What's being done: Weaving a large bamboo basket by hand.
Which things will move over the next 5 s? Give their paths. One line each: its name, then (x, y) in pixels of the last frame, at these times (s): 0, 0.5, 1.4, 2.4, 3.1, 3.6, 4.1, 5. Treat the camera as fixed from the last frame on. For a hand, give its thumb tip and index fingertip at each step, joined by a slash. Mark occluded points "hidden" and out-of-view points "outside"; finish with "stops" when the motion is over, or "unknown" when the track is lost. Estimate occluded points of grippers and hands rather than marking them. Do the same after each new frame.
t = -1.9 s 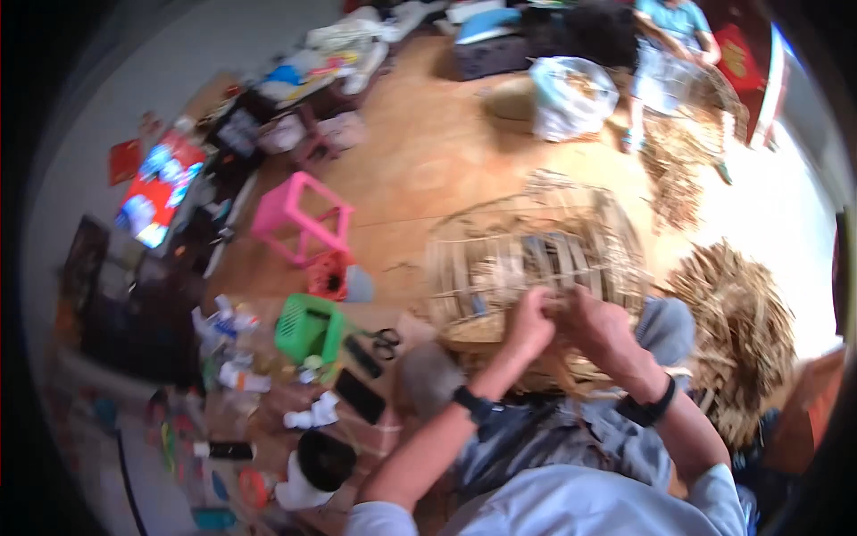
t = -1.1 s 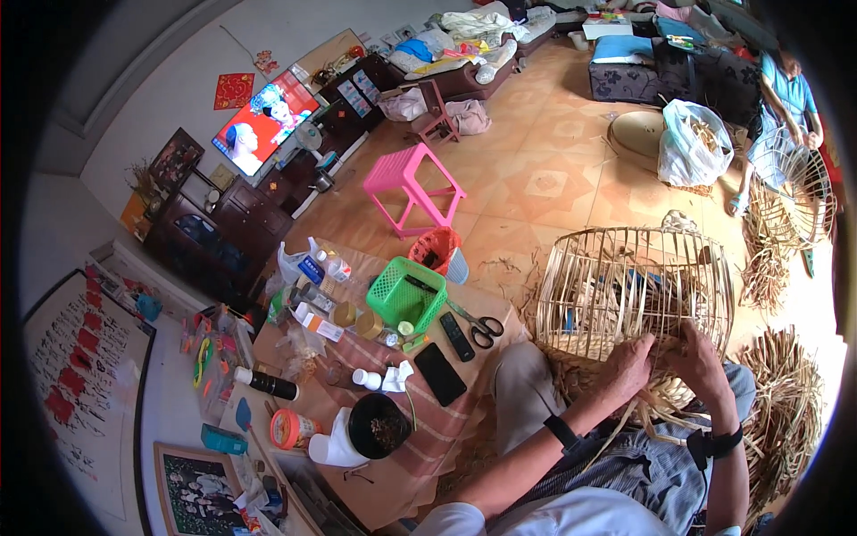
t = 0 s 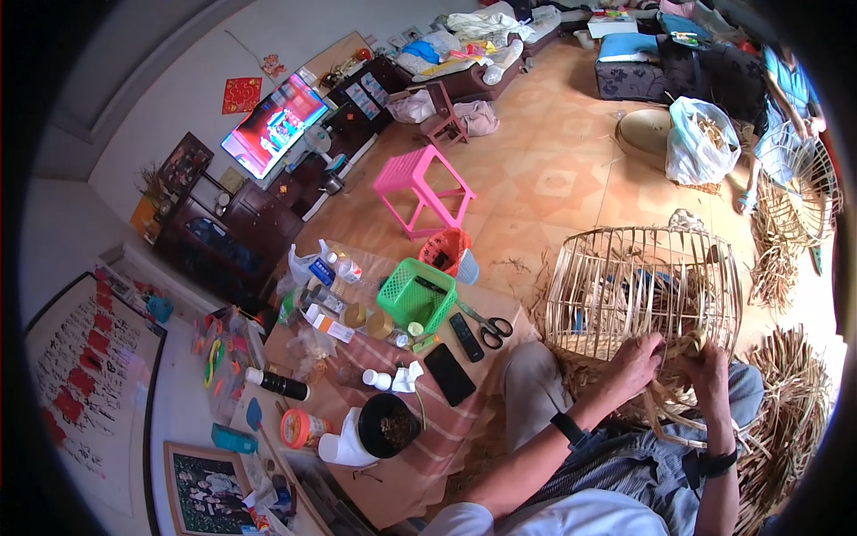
large bamboo basket: (643, 308) (644, 308) (651, 315) (657, 312) stops
bunch of dried weaving strips: (686, 346) (699, 339) (718, 327) (709, 325) (693, 335) (691, 334) (683, 343) (681, 346)
left hand: (657, 356)/(656, 350) (655, 359)/(657, 350) (652, 360)/(653, 350) (651, 357)/(649, 351) (642, 381)/(645, 364) (640, 390)/(645, 365) (636, 395)/(641, 377) (642, 378)/(648, 362)
right hand: (681, 356)/(684, 349) (720, 325)/(708, 328) (786, 288)/(783, 269) (687, 368)/(688, 342) (666, 383)/(670, 378) (663, 379)/(666, 377) (664, 399)/(669, 377) (660, 393)/(665, 373)

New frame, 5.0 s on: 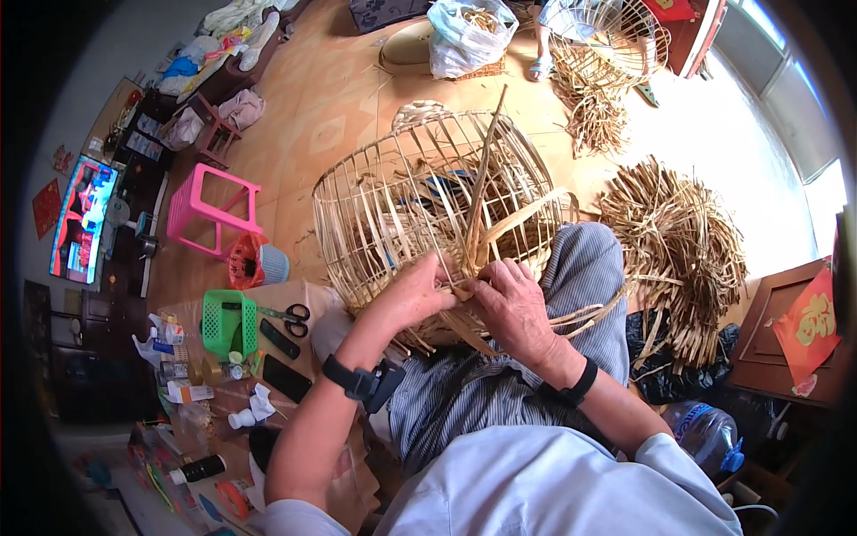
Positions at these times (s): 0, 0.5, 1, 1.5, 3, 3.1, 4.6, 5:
large bamboo basket: (435, 221) (426, 224) (416, 233) (420, 237) (431, 219) stops
bunch of dried weaving strips: (479, 244) (373, 256) (308, 317) (325, 294) (416, 263) (421, 265) (533, 362) (526, 272)
left hand: (451, 296)/(452, 275) (449, 299)/(443, 283) (447, 292)/(451, 281) (383, 308)/(376, 294) (441, 293)/(426, 295) (441, 292)/(426, 296) (452, 294)/(459, 275) (450, 296)/(457, 277)
right hand: (477, 304)/(471, 282) (462, 304)/(478, 288) (469, 308)/(470, 293) (467, 301)/(478, 285) (455, 335)/(446, 293) (459, 337)/(448, 297) (649, 457)/(616, 463) (624, 262)/(614, 254)

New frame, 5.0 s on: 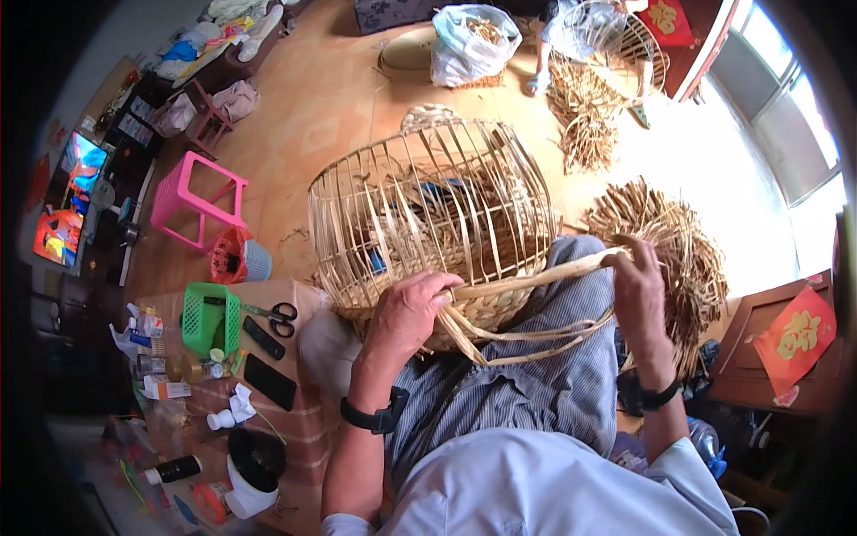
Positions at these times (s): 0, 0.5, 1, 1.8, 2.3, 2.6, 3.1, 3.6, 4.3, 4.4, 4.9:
bunch of dried weaving strips: (536, 279) (515, 299) (495, 284) (480, 335) (480, 335) (480, 335) (480, 335) (480, 335) (480, 335) (456, 346) (364, 384)
bunch of dried weaving strips: (522, 346) (498, 318) (493, 262) (483, 278) (458, 216) (473, 243) (463, 268) (461, 254) (513, 265) (508, 257) (483, 268)
left hand: (447, 301)/(455, 283) (446, 298)/(459, 281) (468, 303)/(457, 280) (463, 289)/(463, 279) (494, 298)/(457, 255) (494, 290)/(468, 264) (478, 298)/(472, 269) (472, 288)/(464, 281) (477, 291)/(464, 294) (478, 287)/(464, 294) (473, 302)/(460, 305)
right hand: (617, 275)/(608, 268) (529, 323)/(547, 319) (542, 237)/(556, 224) (483, 282)/(487, 266) (475, 214)/(473, 219) (479, 244)/(483, 241) (483, 250)/(480, 242) (498, 265)/(503, 254) (520, 263)/(522, 254) (537, 239)/(538, 237) (513, 264)/(512, 262)

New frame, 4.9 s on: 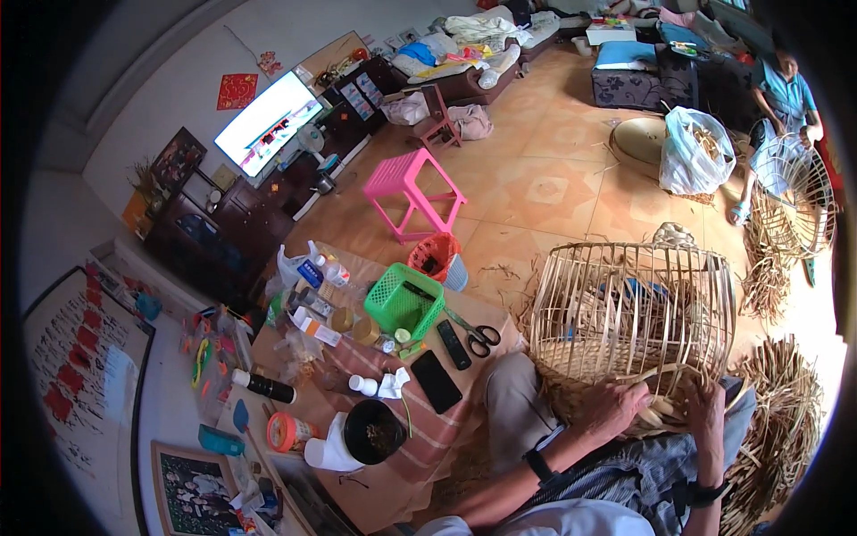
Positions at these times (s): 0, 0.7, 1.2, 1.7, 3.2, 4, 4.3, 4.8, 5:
bunch of dried weaving strips: (656, 413) (635, 414) (692, 411) (702, 397) (718, 337) (651, 375) (685, 361) (703, 386) (705, 400)
bunch of dried weaving strips: (676, 374) (668, 393) (675, 405) (697, 402) (718, 413) (718, 413) (718, 413) (643, 422) (643, 426)
left hand: (649, 398)/(637, 397) (635, 388)/(622, 386) (617, 379)/(618, 373) (618, 389)/(631, 381) (635, 405)/(633, 367) (633, 399)/(628, 391) (634, 407)/(631, 387) (624, 415)/(634, 387) (621, 412)/(629, 386)
right hand: (690, 380)/(688, 378) (667, 407)/(657, 414) (741, 403)/(730, 401) (647, 433)/(662, 416) (669, 337)/(665, 341) (639, 369)/(634, 352) (649, 380)/(663, 354) (655, 431)/(663, 421) (658, 433)/(666, 422)

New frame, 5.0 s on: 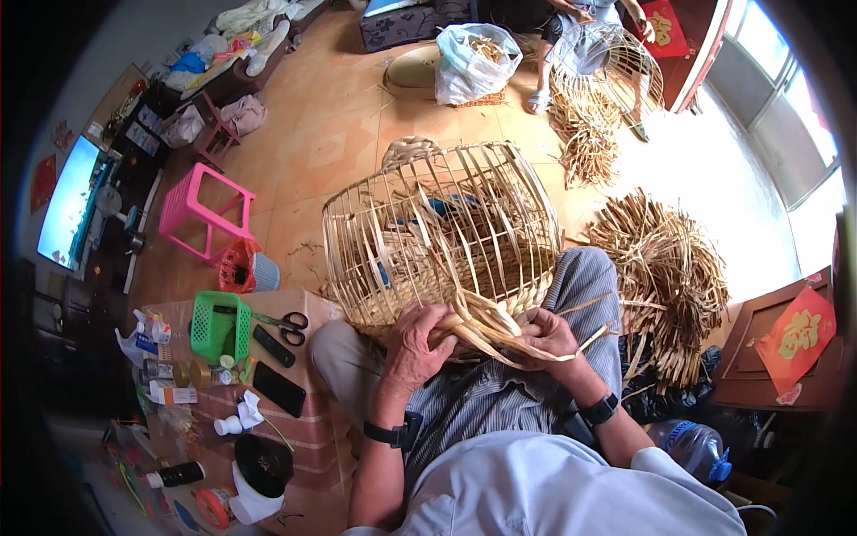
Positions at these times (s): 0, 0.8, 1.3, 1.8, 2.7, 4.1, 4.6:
bunch of dried weaving strips: (489, 314) (499, 292) (520, 295) (542, 301) (535, 306) (587, 312) (587, 312)
bunch of dried weaving strips: (482, 344) (496, 348) (496, 348) (496, 348) (480, 338) (477, 238) (428, 277)
left hand: (457, 337)/(449, 309) (415, 296)/(439, 311) (337, 330)/(339, 323) (424, 325)/(439, 314) (453, 325)/(466, 299) (493, 325)/(466, 280) (479, 318)/(467, 306)
right hand: (514, 338)/(518, 324) (530, 303)/(516, 309) (588, 276)/(580, 287) (627, 273)/(620, 272) (484, 368)/(497, 339) (471, 253)/(473, 266) (470, 272)/(473, 266)

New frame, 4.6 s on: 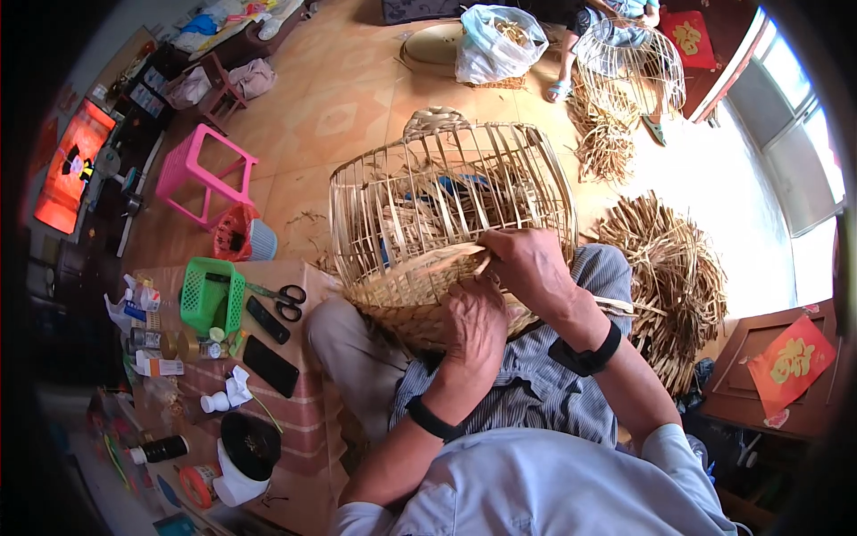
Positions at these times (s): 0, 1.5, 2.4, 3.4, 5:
bunch of dried weaving strips: (609, 306) (609, 306) (609, 306) (519, 331) (510, 299)
bunch of dried weaving strips: (449, 260) (493, 248) (518, 287) (563, 309) (614, 313)
left hand: (490, 306)/(480, 293) (496, 292)/(486, 289) (491, 301)/(486, 292) (510, 283)/(500, 285) (498, 282)/(501, 280)
right hand: (488, 257)/(491, 252) (534, 247)/(538, 238) (512, 313)/(519, 321) (543, 356)/(548, 341) (514, 310)/(511, 300)

